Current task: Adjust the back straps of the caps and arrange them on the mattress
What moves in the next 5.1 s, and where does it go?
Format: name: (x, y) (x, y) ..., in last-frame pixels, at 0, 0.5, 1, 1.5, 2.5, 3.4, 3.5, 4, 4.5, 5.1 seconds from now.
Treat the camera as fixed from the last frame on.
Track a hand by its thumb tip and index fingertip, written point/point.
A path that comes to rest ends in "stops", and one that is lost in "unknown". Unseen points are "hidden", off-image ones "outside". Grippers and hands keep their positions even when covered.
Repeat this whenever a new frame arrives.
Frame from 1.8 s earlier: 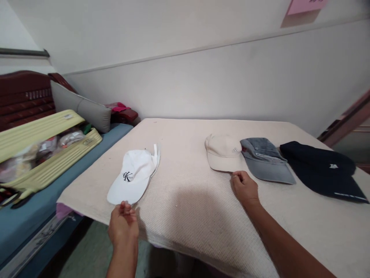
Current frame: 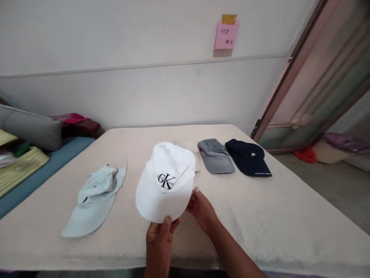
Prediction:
white CK logo cap: (167, 179) (204, 213) (197, 239) (204, 255) (202, 256) (200, 263) (200, 263) (201, 264) (203, 267) (204, 270)
left hand: (167, 216)/(163, 203) (172, 220)/(184, 221) unknown
right hand: (197, 188)/(187, 193) (233, 190)/(222, 181) (237, 234)/(218, 224) (226, 205)/(222, 203) (208, 200)/(208, 208) (203, 207)/(207, 215) (202, 210)/(206, 217) (204, 216)/(203, 218) stops

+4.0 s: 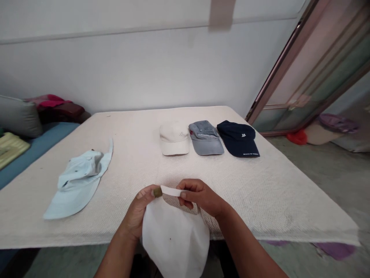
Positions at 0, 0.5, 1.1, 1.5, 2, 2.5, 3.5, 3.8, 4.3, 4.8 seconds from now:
white CK logo cap: (175, 238) (178, 240) (178, 243) (181, 244) (185, 246) stops
left hand: (159, 191)/(160, 192) (164, 194)/(165, 194) (165, 196)/(166, 198) (169, 198)/(169, 200) (176, 203)/(172, 199) (173, 204)/(172, 197) (174, 209)/(174, 201) (175, 208)/(174, 204) (174, 207)/(170, 204) (174, 203)/(174, 203)
right hand: (181, 195)/(179, 197) (180, 194)/(181, 198) (180, 196)/(178, 199) (178, 197)/(178, 199) (176, 203)/(173, 198) (177, 197)/(173, 196) (176, 204)/(174, 199) (175, 203)/(174, 199) stops

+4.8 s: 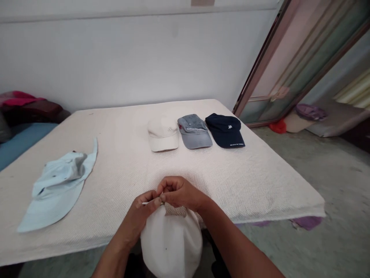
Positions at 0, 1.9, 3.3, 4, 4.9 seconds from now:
white CK logo cap: (171, 244) (198, 171) (256, 173) stops
pale blue cap with dark stitching: (55, 188) (55, 188) (55, 188) (55, 188) (157, 198)
left hand: (162, 200)/(162, 199) (182, 179)/(185, 175) unknown
right hand: (161, 198)/(160, 194) (255, 179)/(238, 169) (190, 193)/(184, 195) (130, 213)/(123, 216) (167, 182)/(162, 179)

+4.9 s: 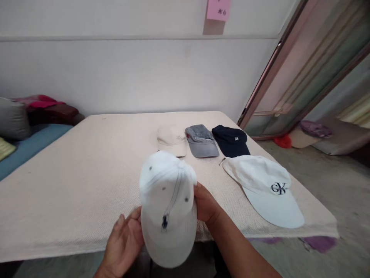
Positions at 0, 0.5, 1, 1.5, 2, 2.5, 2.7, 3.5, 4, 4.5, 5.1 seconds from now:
pale blue cap with dark stitching: (168, 202) (162, 223) (171, 238) (171, 239) (172, 242) (178, 250) (183, 251) (181, 252) stops
left hand: (133, 214)/(139, 211) (117, 217)/(123, 211) (130, 224)/(137, 211) (147, 211)/(156, 211) (155, 204)/(161, 200) (162, 207)/(165, 203) (168, 207)/(170, 203) (167, 206)/(168, 201) (167, 207)/(166, 206) stops
right hand: (182, 186)/(176, 184) (198, 200)/(189, 194) (212, 212)/(200, 210) (198, 201)/(190, 192) (195, 186)/(193, 185) (201, 183)/(198, 183) (197, 184)/(194, 187) (190, 199)/(190, 202) (189, 198)/(190, 201) (187, 202)/(185, 203) (185, 201)/(186, 203)

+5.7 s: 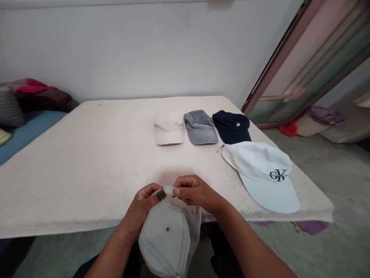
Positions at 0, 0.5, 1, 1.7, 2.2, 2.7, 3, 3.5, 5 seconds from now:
left hand: (163, 193)/(163, 194) (165, 195)/(164, 198) (165, 196)/(166, 201) (167, 200)/(165, 206) (169, 200)/(164, 204) (168, 196)/(163, 202) (167, 195)/(165, 199) (165, 200)/(166, 199) (167, 197)/(167, 196)
right hand: (175, 191)/(175, 196) (174, 196)/(177, 201) (176, 199)/(176, 202) (176, 201)/(177, 203) (176, 198)/(178, 200) (173, 194)/(177, 197) (173, 193)/(176, 197) (173, 195)/(176, 198) (174, 198)/(176, 200)

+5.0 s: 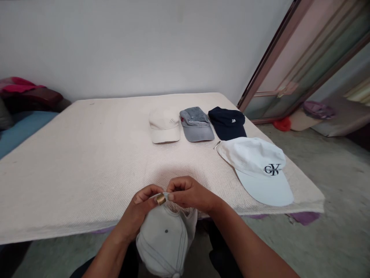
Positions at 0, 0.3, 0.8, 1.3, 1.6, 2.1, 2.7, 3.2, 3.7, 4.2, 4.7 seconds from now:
pale blue cap with dark stitching: (165, 237) (166, 239) (166, 239) (165, 244) (165, 245) (164, 242) (163, 240) (162, 243) (163, 242) (165, 243) (167, 243)
left hand: (162, 196)/(163, 195) (162, 198)/(164, 191) (162, 198)/(164, 191) (164, 201)/(162, 203) (166, 203)/(163, 205) (165, 202)/(167, 199) (155, 200)/(156, 197) (159, 204)/(157, 204) (160, 203)/(157, 204) (162, 202)/(160, 202) (165, 204)/(162, 205)
right hand: (169, 197)/(171, 198) (171, 199)/(173, 199) (169, 197)/(172, 199) (172, 206)/(172, 206) (171, 207)/(173, 209) (168, 200)/(163, 195) (173, 193)/(174, 198) (169, 201)/(169, 200) (169, 198)/(167, 200) (171, 196)/(174, 198) (168, 200)/(172, 202)

